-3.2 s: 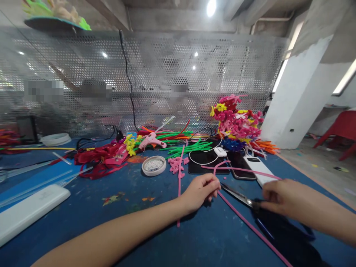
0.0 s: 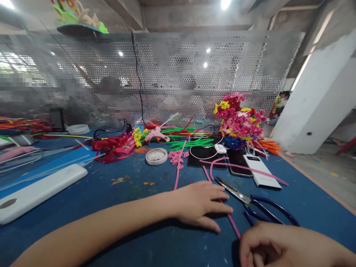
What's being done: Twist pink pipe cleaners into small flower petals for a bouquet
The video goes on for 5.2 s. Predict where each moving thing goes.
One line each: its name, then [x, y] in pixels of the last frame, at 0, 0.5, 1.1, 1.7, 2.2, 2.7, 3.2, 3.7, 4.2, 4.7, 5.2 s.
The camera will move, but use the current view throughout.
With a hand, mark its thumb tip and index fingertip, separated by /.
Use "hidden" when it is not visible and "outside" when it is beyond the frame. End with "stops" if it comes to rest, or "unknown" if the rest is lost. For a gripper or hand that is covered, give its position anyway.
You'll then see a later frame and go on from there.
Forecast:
short bent pink pipe cleaner: [214, 162] [214, 162] [214, 162] [214, 162] [214, 162] [214, 162] [214, 162] [214, 162] [211, 157] [207, 153] [208, 148]
long pink pipe cleaner: [178, 171] [178, 171] [178, 171] [185, 180] [188, 177] [197, 170] [203, 175] stops
long pink pipe cleaner: [229, 217] [215, 211] [193, 177] [194, 182] [189, 181] [198, 171] [205, 177] stops
long pink pipe cleaner: [249, 168] [249, 168] [249, 168] [244, 166] [256, 156] [269, 147] [253, 138] [219, 129] [206, 172] stops
left hand: [222, 230]/[234, 212] [211, 208]/[212, 213] [186, 161]/[188, 163] [198, 175]/[183, 175] [192, 172]/[188, 177] [200, 163]/[197, 165] [197, 171]/[198, 168] [204, 173]/[202, 169] [207, 182]/[209, 167] [207, 186]/[210, 182] [201, 156]/[208, 153]
right hand: outside [247, 198]/[247, 203] [244, 193]/[245, 199] [264, 174]/[263, 172] [295, 160]/[299, 160] [303, 157]/[305, 159] [295, 162]/[296, 161] [244, 152]/[245, 151] [216, 160]/[219, 164] [213, 154]/[212, 158] [212, 150]/[210, 153]

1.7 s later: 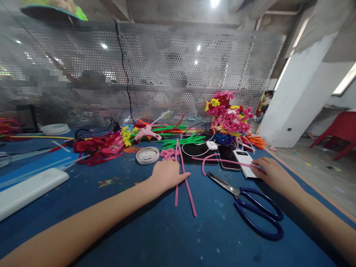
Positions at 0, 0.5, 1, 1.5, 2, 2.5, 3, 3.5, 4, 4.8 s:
short bent pink pipe cleaner: [206, 159] [206, 159] [206, 159] [206, 159] [206, 159] [203, 154] [199, 151] [199, 146] [199, 150] [200, 155]
long pink pipe cleaner: [177, 178] [180, 175] [189, 167] [195, 173] stops
long pink pipe cleaner: [186, 179] [181, 179] [190, 169] [196, 174] stops
long pink pipe cleaner: [234, 162] [244, 151] [255, 143] [241, 134] [209, 126] [198, 169] stops
left hand: [190, 173]/[175, 173] [184, 170]/[180, 175] [191, 161]/[189, 162] [189, 169]/[189, 165] [195, 170]/[193, 167] [198, 179]/[201, 164] [199, 183]/[202, 178] [193, 153]/[200, 150] [197, 152]/[200, 151] [202, 155]/[201, 157]
right hand: [251, 168]/[250, 166] [277, 153]/[280, 153] [284, 150]/[285, 152] [277, 155]/[277, 154] [232, 148]/[234, 147] [207, 157]/[210, 161] [204, 151]/[203, 155] [203, 147]/[201, 150] [202, 151]/[200, 153] [203, 155]/[202, 158]

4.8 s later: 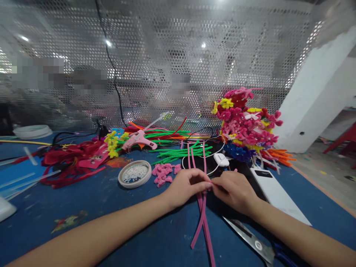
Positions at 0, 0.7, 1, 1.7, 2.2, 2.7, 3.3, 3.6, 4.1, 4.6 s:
short bent pink pipe cleaner: [210, 183] [208, 174] [210, 175] [214, 189] [210, 177] [211, 176] [210, 180] [209, 175] stops
left hand: [213, 184]/[211, 185] [206, 173]/[206, 174] [209, 181]/[216, 174] [214, 188]/[216, 184] [207, 178]/[209, 181] [206, 178]/[209, 181] [209, 179]/[208, 181] [207, 176]/[206, 178] stops
right hand: [214, 182]/[212, 186] [215, 177]/[211, 177] [216, 177]/[214, 179] [212, 184]/[215, 186] [217, 181]/[217, 179] [211, 182]/[209, 186] [210, 175]/[210, 178] [209, 174]/[209, 180] [208, 178]/[206, 176] [209, 174]/[207, 177]

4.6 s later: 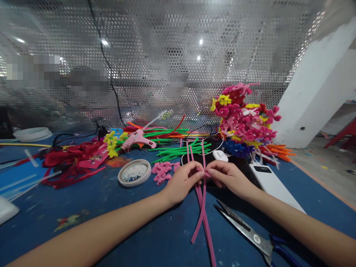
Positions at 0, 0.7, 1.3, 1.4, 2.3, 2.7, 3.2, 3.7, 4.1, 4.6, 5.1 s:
short bent pink pipe cleaner: [206, 174] [209, 177] [209, 191] [209, 190] [211, 178] [213, 178] [212, 186] [212, 196] [212, 196] [212, 202] [210, 201]
left hand: [206, 172]/[204, 176] [202, 186]/[211, 184] [205, 201]/[213, 204] [205, 203]/[213, 205] [210, 182]/[209, 187] [206, 183]/[203, 183] [208, 190]/[208, 189] [214, 197]/[207, 197] [210, 175]/[206, 178] [211, 189]/[206, 190] [210, 183]/[206, 185]
right hand: [207, 171]/[205, 174] [209, 181]/[214, 187] [209, 194]/[215, 201] [210, 192]/[213, 196] [217, 185]/[211, 191] [209, 180]/[221, 187] [211, 189]/[224, 194] [225, 210]/[211, 207] [207, 184]/[206, 184] [205, 181]/[210, 189] [210, 177]/[213, 185]

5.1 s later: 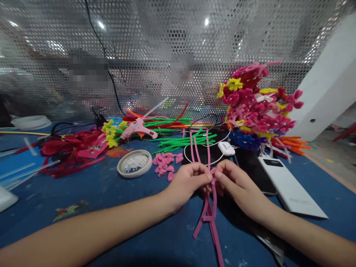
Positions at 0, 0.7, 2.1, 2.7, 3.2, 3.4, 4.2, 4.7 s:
short bent pink pipe cleaner: [215, 197] [216, 202] [214, 200] [206, 199] [206, 196] [209, 198] [225, 198] [221, 211]
left hand: [215, 177]/[211, 179] [214, 179]/[213, 183] [213, 173]/[211, 176] [213, 176]/[212, 180] [214, 176]/[205, 168] [214, 179]/[203, 170] [214, 181]/[199, 169] [215, 191]/[202, 171]
right hand: [215, 171]/[218, 179] [217, 178]/[218, 184] [218, 176]/[216, 177] [216, 184]/[211, 186] [217, 179]/[213, 181] [218, 179]/[216, 181] [212, 178]/[211, 176] [213, 189]/[210, 184]

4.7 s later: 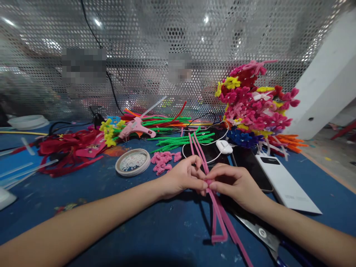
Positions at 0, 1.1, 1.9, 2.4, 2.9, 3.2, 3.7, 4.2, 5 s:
short bent pink pipe cleaner: [217, 208] [211, 199] [203, 178] [202, 177] [203, 173] [208, 177] [208, 175] [210, 178] [210, 170]
left hand: [211, 188]/[199, 169] [213, 180]/[201, 170] [200, 163]/[190, 159] [197, 161]/[187, 157] [199, 162]/[188, 157] [207, 174]/[195, 167] [206, 175]/[195, 167] [207, 179]/[197, 172] [205, 168]/[192, 162]
right hand: [209, 186]/[206, 181] [209, 179]/[211, 180] [208, 190]/[196, 188] [207, 197]/[198, 195] [213, 180]/[204, 178] [215, 174]/[213, 186] [216, 176]/[215, 189] [214, 179]/[218, 195] [208, 185]/[212, 170]

